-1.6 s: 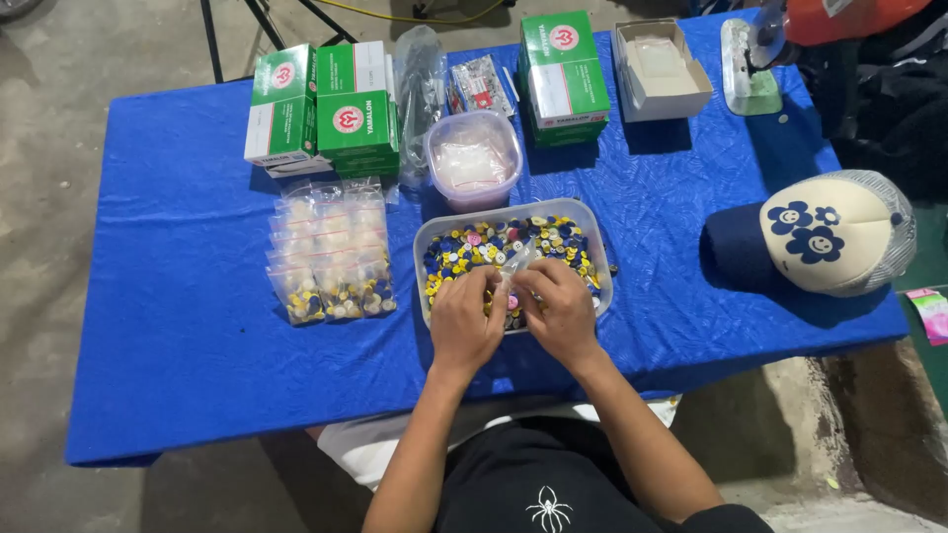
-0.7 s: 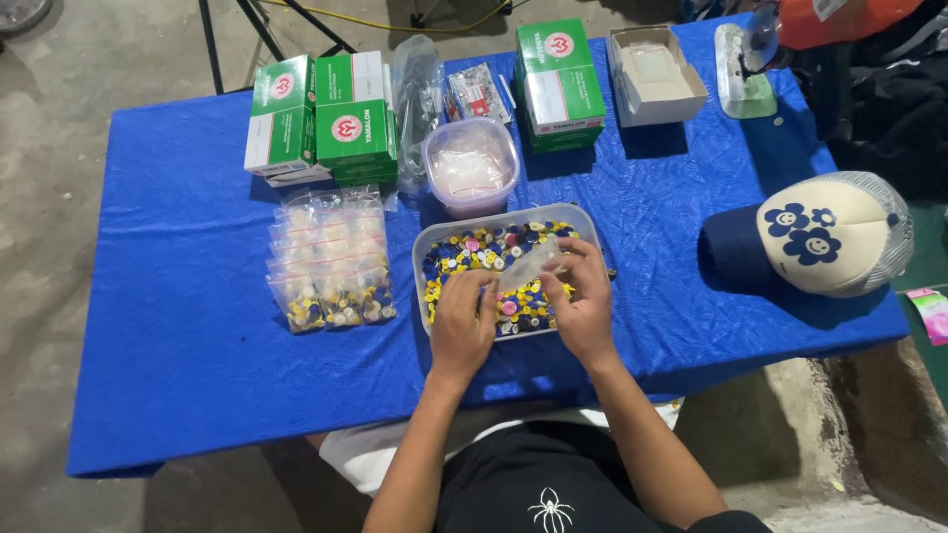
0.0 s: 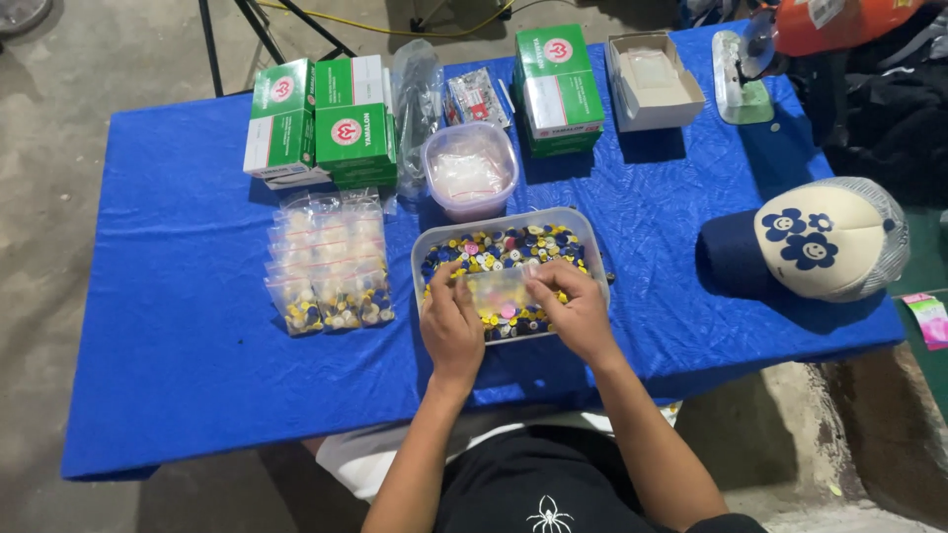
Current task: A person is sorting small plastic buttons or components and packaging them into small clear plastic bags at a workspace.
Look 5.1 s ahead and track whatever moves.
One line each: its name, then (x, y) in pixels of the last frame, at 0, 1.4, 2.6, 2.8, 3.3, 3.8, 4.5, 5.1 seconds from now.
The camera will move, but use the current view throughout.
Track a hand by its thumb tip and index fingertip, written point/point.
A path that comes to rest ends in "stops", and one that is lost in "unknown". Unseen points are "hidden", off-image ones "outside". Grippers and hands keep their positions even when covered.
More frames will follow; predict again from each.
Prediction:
small clear zip bag: (498, 287) (508, 292) (479, 286) (481, 285) (485, 276) (489, 282) (462, 259) (481, 254)
left hand: (457, 282)/(460, 266) (519, 320)/(508, 267) (508, 286)/(472, 262) (508, 286)/(474, 261) (512, 282)/(487, 250) (512, 292)/(489, 262) (486, 262)/(467, 230) (504, 257)/(485, 230)
right hand: (525, 281)/(531, 290) (518, 286)/(520, 291) (502, 310)/(518, 326) (501, 307)/(506, 316) (509, 291)/(512, 286) (506, 296)/(506, 273) (524, 277)/(510, 272) (507, 287)/(504, 266)

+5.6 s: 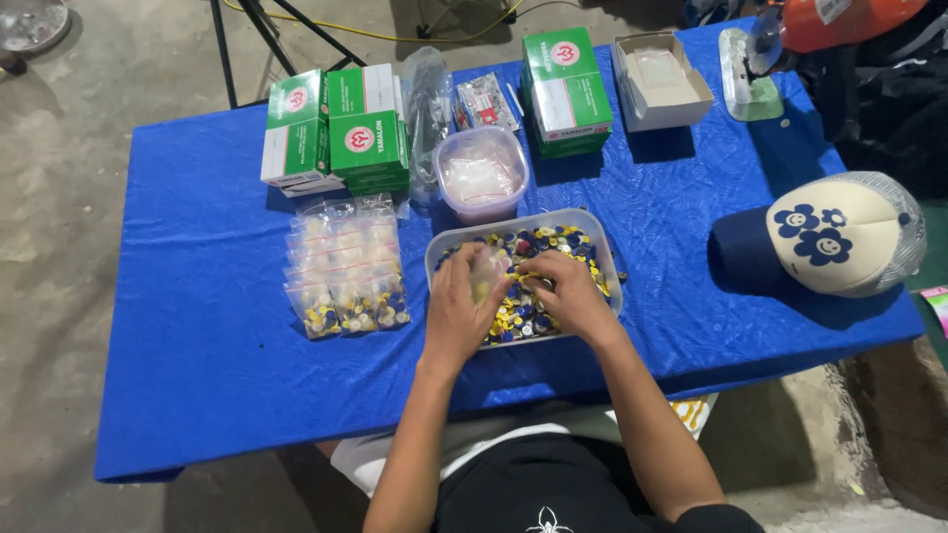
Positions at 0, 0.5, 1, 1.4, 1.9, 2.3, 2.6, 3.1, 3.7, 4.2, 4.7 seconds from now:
small clear zip bag: (487, 272) (494, 284) (493, 283) (490, 287) (489, 289) (491, 292) (490, 288) (513, 277) (522, 281) (523, 275) (491, 291)
left hand: (512, 278)/(483, 246) (519, 296)/(490, 263) (518, 298)/(491, 264) (518, 303)/(492, 264) (520, 300)/(489, 261) (522, 300)/(491, 262) (516, 304)/(489, 264) (505, 302)/(504, 263) (509, 301)/(504, 270) (518, 304)/(496, 251) (513, 302)/(488, 256)
right hand: (524, 280)/(515, 269) (529, 280)/(517, 268) (533, 270)/(519, 255) (520, 262)/(497, 255) (518, 274)/(492, 275) (512, 275)/(477, 275) (508, 286)/(499, 263) (528, 274)/(525, 280) (540, 273)/(539, 268) (539, 272)/(540, 275) (551, 264)/(535, 258)

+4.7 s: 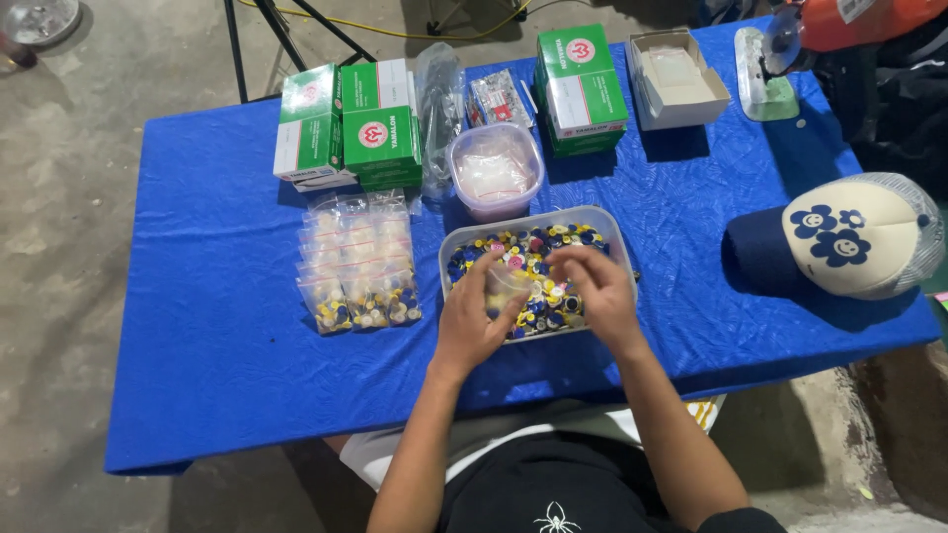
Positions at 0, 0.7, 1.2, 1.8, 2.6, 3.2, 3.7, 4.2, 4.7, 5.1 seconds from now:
small clear zip bag: (505, 286) (491, 282) (486, 273) (485, 270) (500, 272) (498, 273) (499, 273) (500, 274) (520, 285) (524, 285)
left hand: (526, 297)/(502, 251) (515, 290)/(489, 251) (510, 280)/(480, 237) (510, 278)/(477, 235) (523, 280)/(493, 239) (524, 281)/(493, 239) (525, 284)/(495, 240) (524, 283)/(497, 240) (545, 298)/(522, 253) (549, 297)/(520, 254)
right hand: (565, 260)/(549, 253) (522, 255)/(514, 241) (560, 253)/(552, 236) (546, 270)/(534, 261) (557, 268)/(549, 250) (573, 245)/(551, 237) (557, 260)/(547, 263) (558, 256)/(546, 252) (564, 254)/(550, 248) (545, 270)/(540, 266)

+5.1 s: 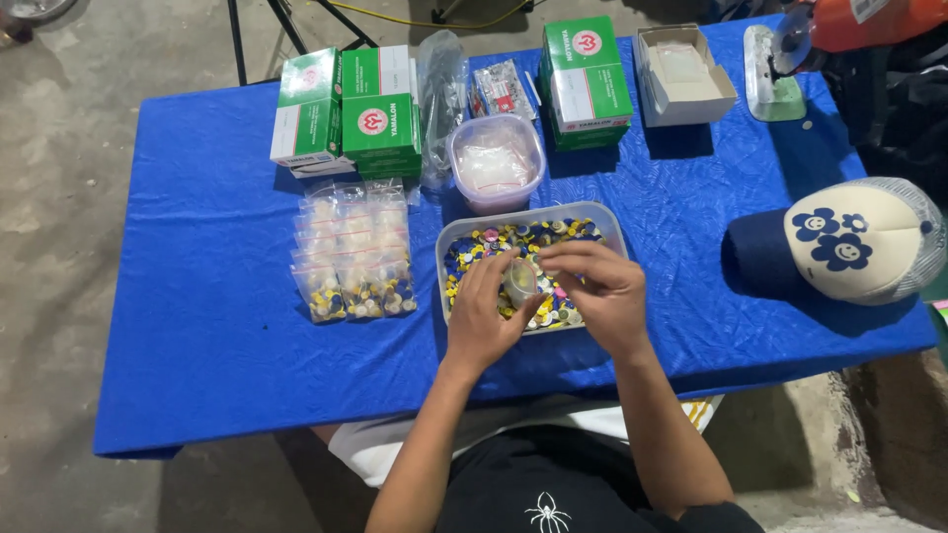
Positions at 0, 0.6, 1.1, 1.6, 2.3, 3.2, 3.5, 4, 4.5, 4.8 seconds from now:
small clear zip bag: (521, 281) (486, 272) (476, 268) (479, 269) (498, 275) (516, 260) (520, 257) (491, 266) (480, 273) (485, 272)
left hand: (546, 294)/(519, 250) (516, 278)/(489, 245) (495, 273)/(469, 242) (501, 273)/(473, 240) (523, 281)/(497, 246) (513, 283)/(477, 249) (519, 286)/(503, 256) (503, 273)/(496, 272) (490, 272)/(480, 282) (493, 282)/(481, 271)
right hand: (543, 267)/(538, 262) (547, 256)/(539, 244) (547, 283)/(533, 261) (556, 265)/(547, 255) (521, 268)/(505, 253) (517, 299)/(527, 293) (519, 297)/(522, 283) (540, 285)/(535, 264) (541, 281)/(538, 258) (547, 277)/(545, 257)

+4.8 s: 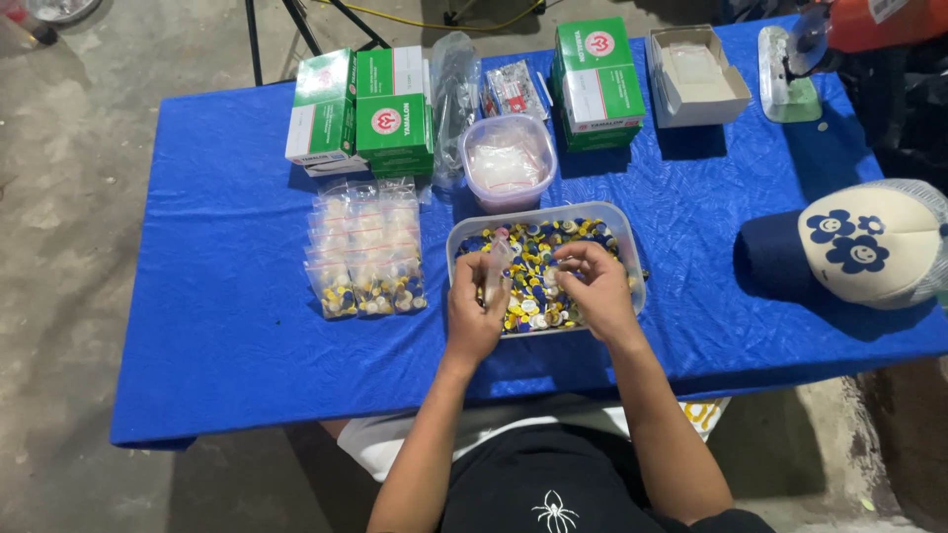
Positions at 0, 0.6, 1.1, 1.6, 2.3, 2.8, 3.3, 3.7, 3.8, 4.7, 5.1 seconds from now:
small clear zip bag: (496, 269) (515, 277) (526, 284) (507, 287) (548, 266) (545, 281) (546, 289) (517, 257) (506, 255) (475, 263) (478, 264)
left hand: (504, 279)/(491, 269) (540, 290)/(513, 254) (556, 302)/(522, 263) (538, 296)/(494, 267) (536, 293)/(528, 277) (534, 284)/(525, 292) (545, 296)/(532, 289) (530, 278)/(507, 290) (516, 273)/(500, 287) (489, 273)/(478, 276) (494, 272)/(474, 262)
right hand: (557, 276)/(555, 255) (564, 270)/(564, 251) (548, 272)/(550, 258) (537, 289)/(534, 273) (544, 286)/(542, 280) (534, 299)/(537, 278) (540, 295)/(540, 267) (531, 308)/(532, 273) (527, 310)/(524, 280) (546, 289)/(548, 268) (530, 309)/(529, 294)

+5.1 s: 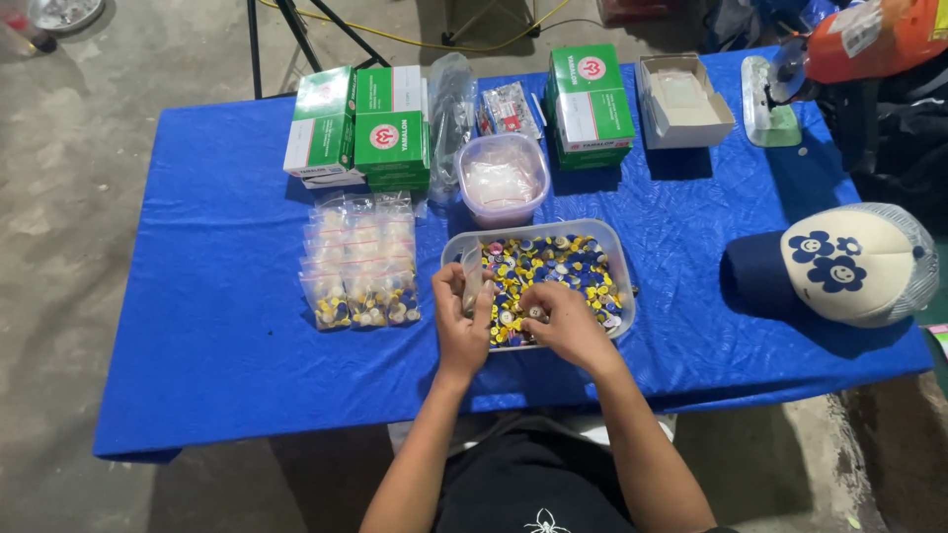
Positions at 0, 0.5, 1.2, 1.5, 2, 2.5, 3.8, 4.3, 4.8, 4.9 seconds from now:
small clear zip bag: (471, 277) (472, 276) (476, 275) (486, 277) (492, 286) (501, 289) (510, 299) (508, 301) (506, 310) (513, 312)
left hand: (486, 285)/(468, 275) (492, 284)/(468, 259) (496, 285)/(475, 251) (492, 289)/(491, 259) (511, 289)/(499, 263) (518, 294)/(506, 258) (540, 310)/(516, 269) (535, 313)/(513, 274) (535, 309)/(500, 304) (544, 313)/(508, 310)
right hand: (522, 322)/(521, 307) (535, 302)/(522, 284) (520, 322)/(493, 314) (523, 311)/(503, 317) (529, 303)/(514, 312) (529, 303)/(516, 313) (534, 286)/(514, 284) (512, 293)/(499, 272) (513, 336)/(514, 292) (514, 330)/(515, 303)

